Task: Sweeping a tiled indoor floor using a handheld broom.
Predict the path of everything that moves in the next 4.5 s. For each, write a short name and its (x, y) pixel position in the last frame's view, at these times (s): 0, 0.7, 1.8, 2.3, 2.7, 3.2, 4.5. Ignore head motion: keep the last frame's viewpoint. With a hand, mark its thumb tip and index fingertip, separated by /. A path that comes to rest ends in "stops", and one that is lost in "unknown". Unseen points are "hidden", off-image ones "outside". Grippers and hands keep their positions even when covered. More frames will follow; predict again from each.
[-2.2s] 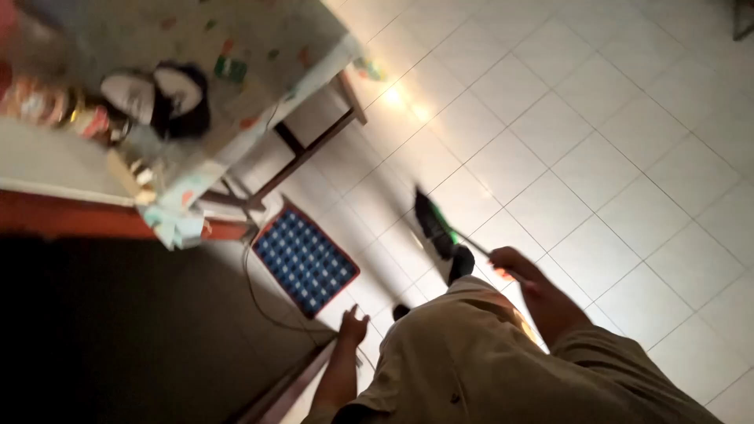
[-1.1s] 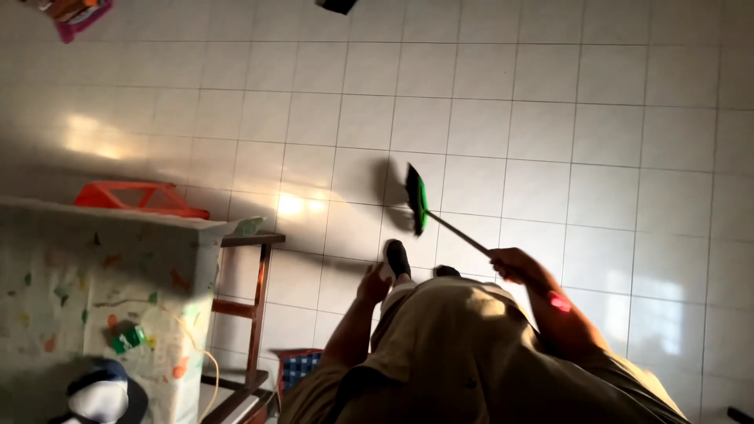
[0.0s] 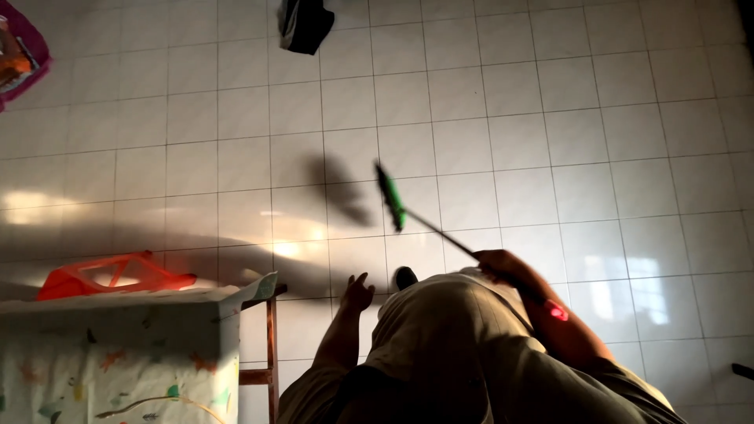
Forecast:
green broom with black bristles and pink-tipped handle: (422, 220) (491, 207) (533, 173) (432, 153) (489, 114) (433, 101) (448, 63)
left hand: (374, 284)/(364, 270) (389, 256)/(375, 243) (427, 208)/(413, 194) (383, 186)/(370, 170) (377, 104)/(367, 83) (385, 89)/(375, 66) (422, 40)/(417, 19)
right hand: (480, 260)/(474, 262) (500, 223)/(505, 232) (537, 189)/(537, 194) (481, 172)/(484, 175) (503, 134)/(503, 138) (451, 117)/(453, 120) (481, 81)/(485, 85)

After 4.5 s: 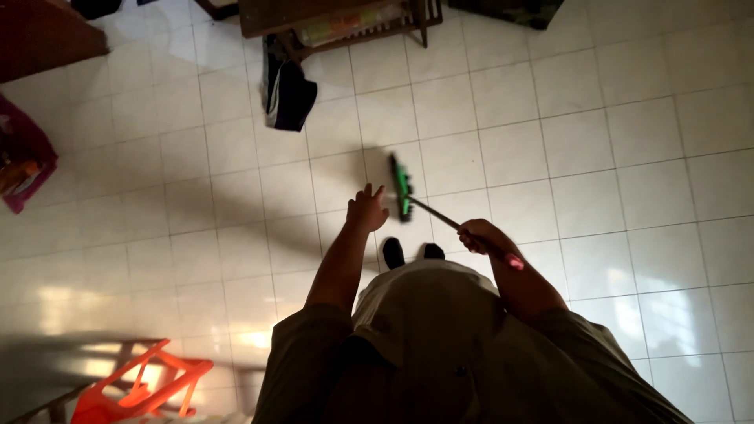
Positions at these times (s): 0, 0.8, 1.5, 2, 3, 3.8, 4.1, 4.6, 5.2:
green broom with black bristles and pink-tipped handle: (424, 207) (454, 179) (440, 186) (397, 177) (395, 120) (359, 121) (431, 102) (362, 105) (485, 38)
left hand: (388, 211)/(382, 184) (352, 195)/(344, 168) (351, 188)/(346, 161) (326, 184)/(317, 162) (292, 135)/(283, 112) (280, 142)/(279, 118) (280, 126)/(278, 101) (322, 121)/(321, 99) (365, 87)/(366, 62)
right hand: (462, 229)/(466, 234) (436, 200)/(440, 206) (455, 196)/(454, 200) (418, 186)/(421, 189) (398, 131)/(395, 138) (379, 141)/(380, 148) (414, 129)/(415, 130) (394, 126)/(398, 130) (463, 88)/(464, 93)

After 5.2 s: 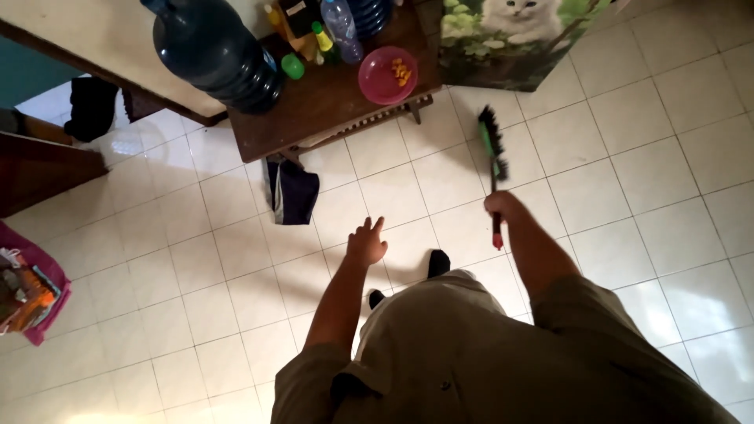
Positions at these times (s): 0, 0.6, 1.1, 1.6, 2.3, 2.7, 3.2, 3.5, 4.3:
green broom with black bristles and pink-tipped handle: (494, 167) (417, 210) (566, 222) (578, 204) (568, 117) (658, 218) (698, 233) (684, 144) outside
left hand: (385, 244)/(381, 216) (398, 219)/(397, 193) (460, 177)/(472, 151) (494, 122)/(509, 102) (541, 88)/(556, 67) (619, 99)/(638, 82) (691, 119)/(704, 117) (745, 90)/outside outside
right hand: (479, 217)/(482, 222) (458, 235)/(467, 240) (567, 246)/(562, 250) (540, 207)/(539, 213) (599, 155)/(585, 156) (658, 235)/(651, 239) (657, 224)/(659, 224) (688, 173)/(688, 177) (728, 221)/(728, 223)

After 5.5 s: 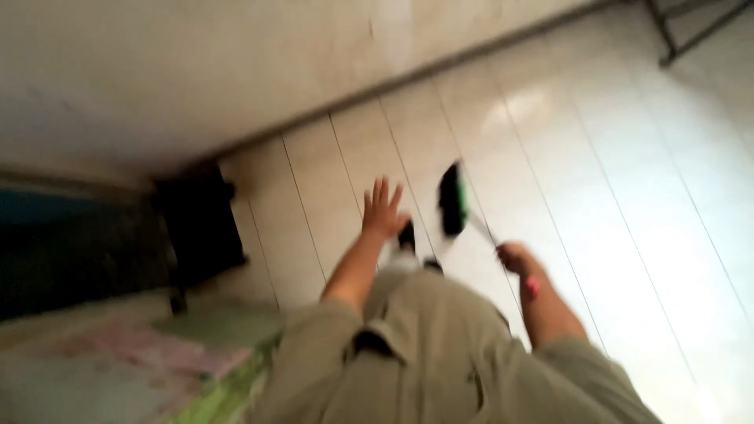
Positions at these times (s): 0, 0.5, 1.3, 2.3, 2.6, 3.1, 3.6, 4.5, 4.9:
green broom with black bristles and pink-tipped handle: (476, 223) (533, 206) (487, 133) (451, 140) (439, 140) (554, 107) (492, 137) (454, 133) (454, 133)
left hand: (409, 215)/(400, 183) (431, 179)/(424, 148) (432, 125)/(415, 99) (433, 132)/(412, 110) (421, 133)/(402, 111) stops
right hand: (497, 247)/(497, 252) (526, 224)/(524, 226) (532, 143)/(533, 150) (497, 142)/(501, 144) (491, 145)/(494, 146) (559, 137)/(561, 141) (509, 149)/(510, 153) (489, 137)/(490, 144) (492, 139)/(496, 144)

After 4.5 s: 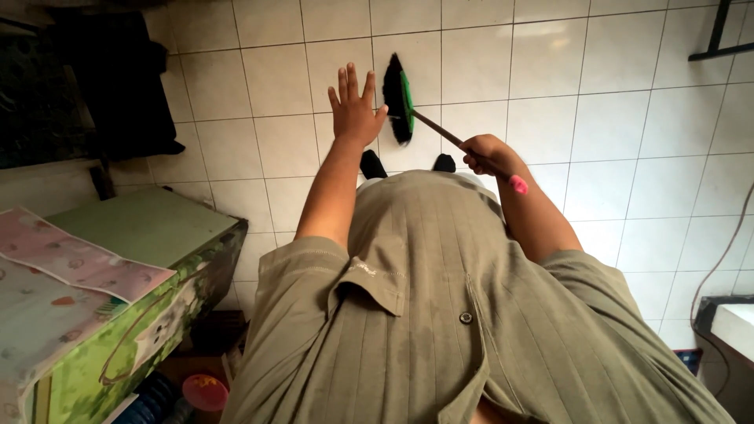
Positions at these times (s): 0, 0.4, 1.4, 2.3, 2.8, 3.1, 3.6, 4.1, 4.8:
green broom with black bristles and pink-tipped handle: (428, 122) (428, 123) (428, 124) (428, 124) (428, 125) (429, 125) (428, 125) (428, 124) (495, 108)
right hand: (464, 143)/(462, 152) (466, 147)/(467, 155) (465, 147)/(463, 154) (462, 147)/(463, 156) (463, 149)/(462, 157) (463, 150)/(463, 157) (462, 150)/(461, 157) (462, 150)/(459, 158) (494, 152)/(498, 154)

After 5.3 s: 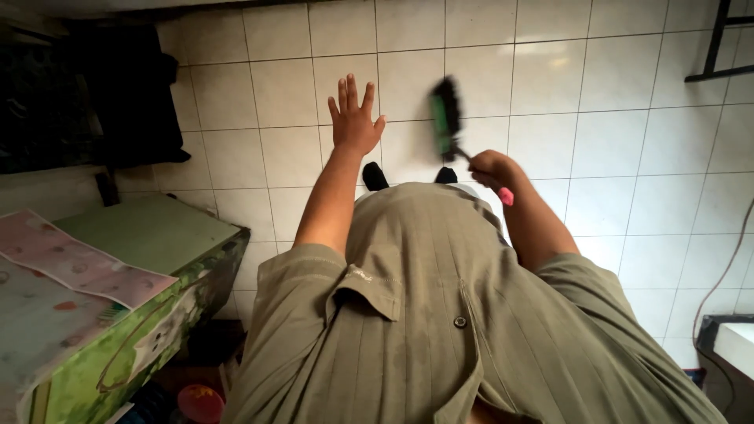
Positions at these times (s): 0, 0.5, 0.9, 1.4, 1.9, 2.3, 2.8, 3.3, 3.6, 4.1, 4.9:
green broom with black bristles and pink-tipped handle: (456, 148) (419, 132) (557, 125) (455, 133) (375, 111) (500, 106) (513, 96) (412, 79) (464, 77) (552, 39) (379, 84)
left hand: (384, 118)/(370, 82) (391, 120)/(378, 83) (400, 120)/(387, 83) (395, 128)/(383, 91) (352, 86)/(340, 47) (352, 67)/(342, 24) (389, 65)/(374, 28) (394, 61)/(376, 26) (391, 59)/(374, 24) (386, 59)/(368, 24) (377, 57)/(361, 22)
right hand: (472, 169)/(477, 174) (470, 164)/(464, 161) (562, 158)/(560, 161) (475, 157)/(476, 162) (414, 134)/(416, 138) (499, 135)/(494, 140) (508, 131)/(511, 135) (459, 108)/(460, 111) (495, 108)/(492, 115) (525, 88)/(522, 95) (412, 104)/(416, 107)

